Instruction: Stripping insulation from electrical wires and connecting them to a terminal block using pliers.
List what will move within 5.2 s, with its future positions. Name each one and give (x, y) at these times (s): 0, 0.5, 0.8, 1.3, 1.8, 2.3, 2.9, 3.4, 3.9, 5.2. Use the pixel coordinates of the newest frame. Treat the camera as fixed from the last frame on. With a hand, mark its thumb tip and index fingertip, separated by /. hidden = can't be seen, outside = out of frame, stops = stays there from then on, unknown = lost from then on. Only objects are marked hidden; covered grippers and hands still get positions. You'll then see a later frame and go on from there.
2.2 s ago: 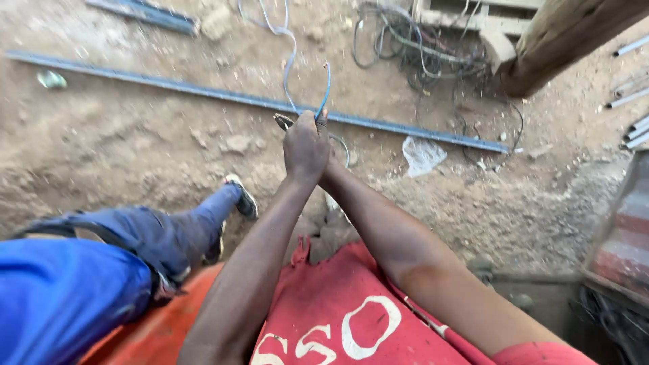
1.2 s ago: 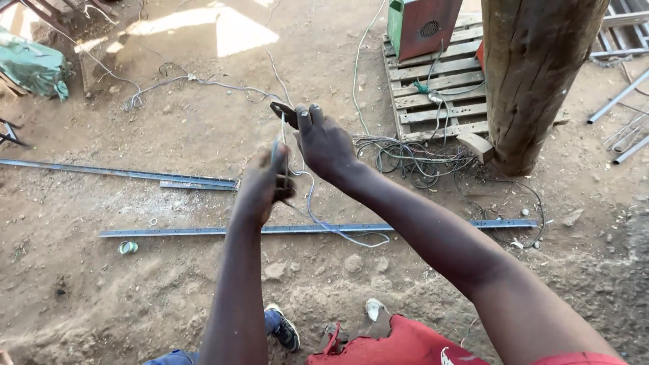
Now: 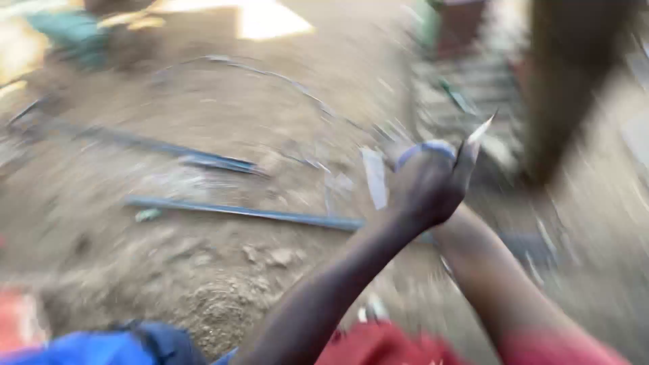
red-handled pliers: (379, 176) (437, 236) (403, 233) (358, 219) (359, 235) (350, 238) (359, 217) (336, 280) (296, 283) (303, 280)
blue and white cable: (431, 148) (270, 204) (268, 234) (287, 280) (278, 297) (272, 293) (266, 290) (282, 302) (266, 320) (231, 328)
left hand: (417, 172)/(422, 155) (306, 185)/(312, 216) (304, 212)/(309, 246) (322, 261)/(325, 297) (330, 279)/(337, 271) (310, 276)/(327, 275) (307, 274)/(321, 276) (312, 288)/(321, 292) (283, 295)/(289, 298) (254, 300)/(264, 299)
right hand: (403, 180)/(411, 168) (428, 242)/(439, 242) (396, 233)/(400, 232) (341, 239)/(353, 214) (337, 259)/(351, 234) (332, 264)/(344, 240) (347, 235)/(362, 227) (341, 286)/(347, 293) (306, 299)/(297, 293) (303, 298)/(299, 269)

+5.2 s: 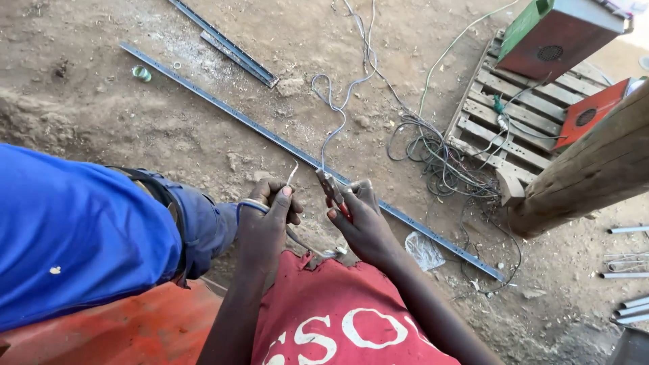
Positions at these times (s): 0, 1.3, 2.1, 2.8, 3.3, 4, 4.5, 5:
red-handled pliers: (334, 195) (332, 219) (343, 221) (334, 222) (318, 216) (366, 46) (452, 176) (441, 252)
blue and white cable: (255, 205) (273, 239) (279, 237) (283, 229) (293, 217) (345, 60) (350, 80) (338, 157)
left hand: (286, 190)/(295, 194) (308, 223)/(319, 222) (321, 229)/(326, 230) (332, 228)/(317, 219) (321, 206)/(316, 232) (378, 50)/(368, 70) (397, 119)/(385, 123) (394, 157)/(374, 192)
right hand: (329, 210)/(331, 184) (329, 230)/(336, 193) (333, 227)/(348, 213) (335, 230)/(347, 235) (328, 231)/(330, 222) (367, 97)/(384, 68) (439, 183)/(462, 180) (429, 242)/(435, 246)

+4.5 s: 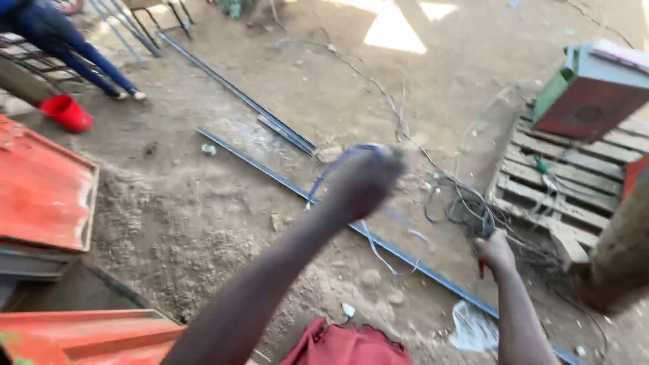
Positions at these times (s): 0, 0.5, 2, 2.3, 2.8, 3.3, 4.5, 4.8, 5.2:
red-handled pliers: (486, 239) (478, 320) (406, 285) (396, 289) (389, 291) (374, 316) (357, 245) (361, 250) (367, 257)
blue and white cable: (360, 150) (338, 205) (362, 262) (353, 262) (322, 231) (330, 222) (341, 245) (349, 246) (352, 253)
left hand: (401, 179)/(393, 183) (383, 205)/(370, 234) (362, 276)/(357, 273) (344, 243)/(345, 241) (316, 232)/(333, 234) (324, 227)/(338, 229) (331, 246)/(345, 242) (335, 247)/(352, 247) (338, 255)/(354, 255)
right hand: (473, 247)/(498, 243) (463, 308)/(471, 314) (370, 288)/(379, 277) (360, 292)/(370, 284) (365, 286)/(365, 281) (359, 330)/(344, 325) (364, 243)/(360, 216) (360, 246)/(362, 219) (358, 247)/(366, 240)

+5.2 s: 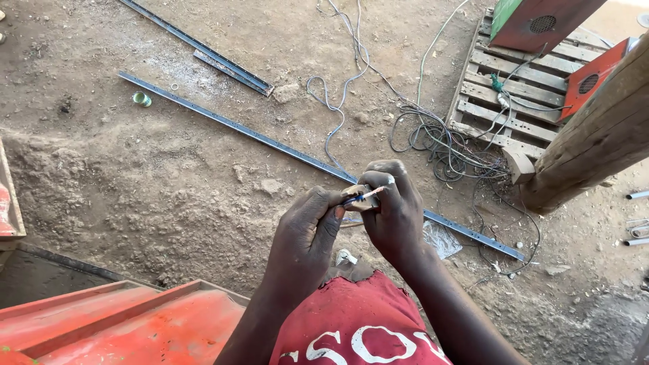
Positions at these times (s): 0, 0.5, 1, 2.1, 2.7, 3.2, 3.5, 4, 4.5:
red-handled pliers: (362, 199) (345, 189) (348, 153) (456, 214) (446, 221) (376, 224) (367, 208) (380, 218) outside
blue and white cable: (353, 199) (340, 194) (351, 173) (359, 145) (395, 176) (344, 194) (335, 168) (361, 160) (418, 293)
left hand: (339, 203)/(355, 201) (338, 196)/(349, 213) (357, 174)/(369, 187) (353, 154)/(356, 194) (389, 182)/(390, 218) (352, 198)/(353, 214) (331, 169)/(338, 191) (355, 161)/(349, 184) (410, 287)/(380, 287)
right hand: (350, 189)/(358, 180) (342, 204)/(355, 185) (358, 163)/(363, 139) (441, 202)/(455, 208) (437, 198)/(429, 206) (354, 214)/(354, 208) (347, 192)/(356, 203) (375, 191)/(376, 193) (496, 362)/(488, 361)

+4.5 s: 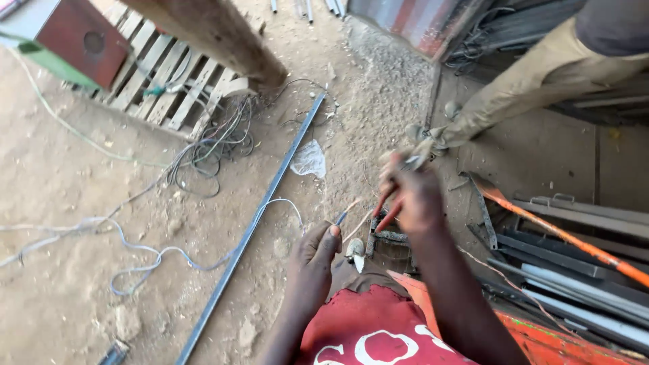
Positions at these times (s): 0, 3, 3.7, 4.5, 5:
red-handled pliers: (396, 188) hidden (390, 215) (284, 129) (237, 93)
blue and white cable: (339, 220) (424, 190) (366, 225) (271, 157) (237, 123)
left hand: (333, 228)/(334, 254) outside (348, 219)/(346, 222) (213, 231)/(209, 233) (199, 198)/(201, 207)
right hand: (388, 161)/(388, 165) (527, 270)/(518, 282) (378, 202)/(378, 210) (277, 115)/(277, 122) (225, 92)/(229, 93)

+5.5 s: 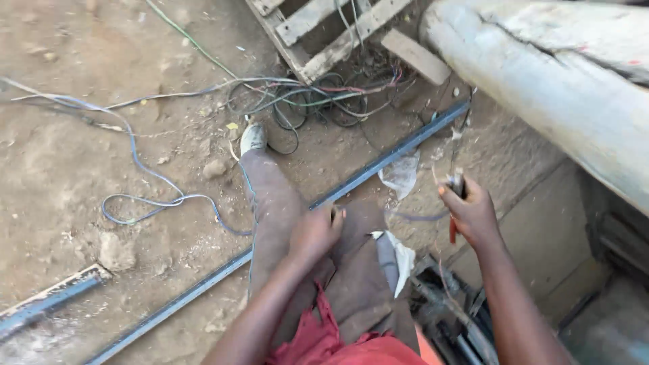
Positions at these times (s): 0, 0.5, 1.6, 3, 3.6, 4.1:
red-handled pliers: (455, 200) (403, 116) (408, 92) (424, 109) (405, 92) (404, 87)
blue and white cable: (426, 217) (377, 126) (386, 109) (395, 123) (383, 113) (382, 105)
left hand: (345, 211)/(336, 219) (373, 63)/(370, 70) (390, 68)/(390, 69) (394, 72)/(392, 74) stops
right hand: (447, 185)/(449, 186) (401, 107)/(405, 108) (405, 90)/(410, 87) (419, 99)/(419, 97) (397, 82)/(404, 80) (399, 77)/(402, 78)

